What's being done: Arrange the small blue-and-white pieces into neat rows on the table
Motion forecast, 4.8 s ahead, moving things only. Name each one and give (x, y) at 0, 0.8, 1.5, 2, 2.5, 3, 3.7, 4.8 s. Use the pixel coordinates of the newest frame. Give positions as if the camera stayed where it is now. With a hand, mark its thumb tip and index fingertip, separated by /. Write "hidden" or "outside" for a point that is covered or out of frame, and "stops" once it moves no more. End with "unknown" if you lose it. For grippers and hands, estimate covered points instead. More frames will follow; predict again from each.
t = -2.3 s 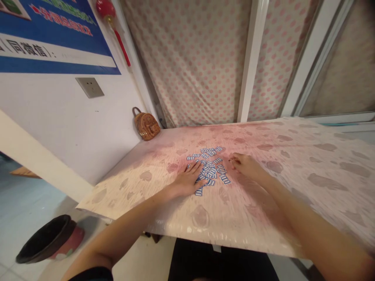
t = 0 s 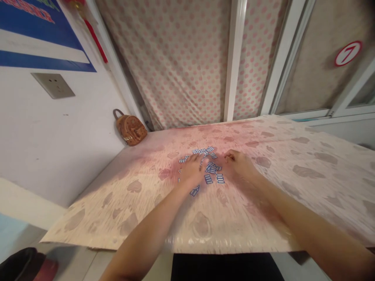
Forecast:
small stack of blue-and-white striped pieces: hidden hidden hidden hidden (197, 157) (200, 154) (209, 152) (209, 150)
left hand: (206, 161)/(205, 156) (195, 161)/(195, 161) (208, 166)/(202, 164) (203, 164)/(201, 159) (197, 156)/(195, 162) (201, 154)/(202, 155) (211, 156)/(211, 157) (207, 150)/(207, 152)
right hand: (228, 158)/(223, 159) (214, 166)/(214, 163) (223, 151)/(221, 156) (220, 152)/(218, 155) (217, 153)/(217, 156) (213, 155)/(212, 157) (213, 156)/(212, 158) (213, 153)/(212, 156)

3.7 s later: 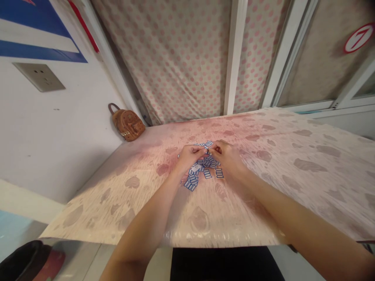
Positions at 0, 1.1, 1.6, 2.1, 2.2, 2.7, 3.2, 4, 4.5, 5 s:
small stack of blue-and-white striped pieces: (207, 146) (208, 145) (208, 145) (209, 145) (209, 145) (209, 146) (208, 145) (194, 138) stops
left hand: (210, 150)/(209, 151) (205, 145)/(206, 147) (207, 145)/(208, 147) (206, 144)/(207, 148) (206, 145)/(207, 148) (204, 145)/(205, 148) (204, 145)/(205, 148) (190, 138)/(191, 141) stops
right hand: (212, 150)/(211, 153) (212, 147)/(210, 150) (211, 146)/(211, 150) (211, 146)/(211, 149) (212, 147)/(211, 150) (210, 151)/(204, 142) (210, 150)/(206, 142) (215, 156)/(212, 155) (199, 167)/(194, 164) (200, 171)/(198, 168)

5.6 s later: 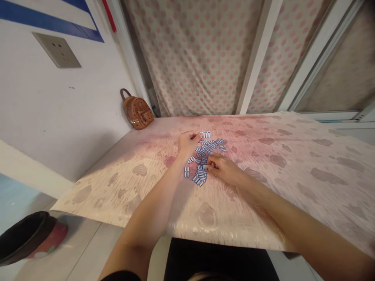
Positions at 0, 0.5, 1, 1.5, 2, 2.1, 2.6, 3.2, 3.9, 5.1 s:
small stack of blue-and-white striped pieces: (206, 135) (206, 136) (207, 136) (208, 138) (217, 142) (217, 142) (219, 143) (219, 143) (220, 143) (213, 142)
left hand: (201, 134)/(203, 137) (203, 135)/(203, 138) (202, 136)/(203, 138) (203, 138)/(204, 141) (212, 141)/(213, 144) (213, 142)/(214, 144) (216, 143)/(217, 145) (216, 145)/(217, 147) (215, 142)/(215, 144) (208, 142)/(210, 144)
right hand: (209, 166)/(209, 167) (229, 149)/(224, 149) (221, 159)/(222, 155) (226, 153)/(223, 154) (224, 147)/(226, 153) (225, 147)/(227, 153) (225, 148)/(228, 153) (225, 149)/(227, 153) (223, 148)/(219, 139) (232, 144)/(232, 145)

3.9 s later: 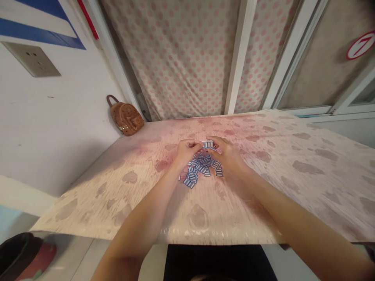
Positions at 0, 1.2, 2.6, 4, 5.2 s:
right hand: (212, 149)/(207, 141) (220, 145)/(219, 145) (211, 148)/(213, 150) (213, 149)/(212, 137) (212, 146)/(212, 153)

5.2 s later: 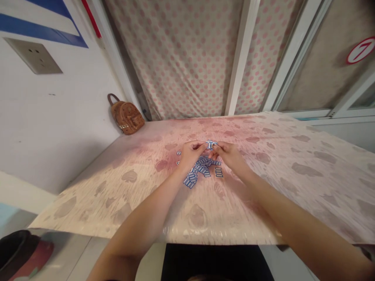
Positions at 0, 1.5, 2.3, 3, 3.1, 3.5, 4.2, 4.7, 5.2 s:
blue-and-white striped piece: (219, 173) (213, 145) hidden hidden hidden hidden hidden hidden hidden
right hand: (212, 146)/(212, 153) (214, 142)/(219, 146) (215, 142)/(219, 146) (213, 147)/(211, 141) (213, 147)/(211, 140) (212, 147)/(209, 139) (213, 146)/(212, 140) (217, 142)/(216, 147) (216, 143)/(216, 145)

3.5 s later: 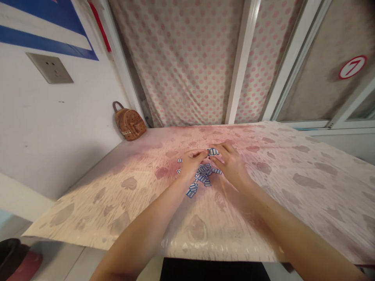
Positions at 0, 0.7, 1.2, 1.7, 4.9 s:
small stack of blue-and-white striped pieces: (213, 151) (213, 151) (213, 153) (210, 153) (200, 140)
right hand: (213, 155)/(209, 147) (214, 154)/(213, 149) (218, 150)/(217, 156) (217, 152)/(216, 153) (231, 149)/(227, 148)

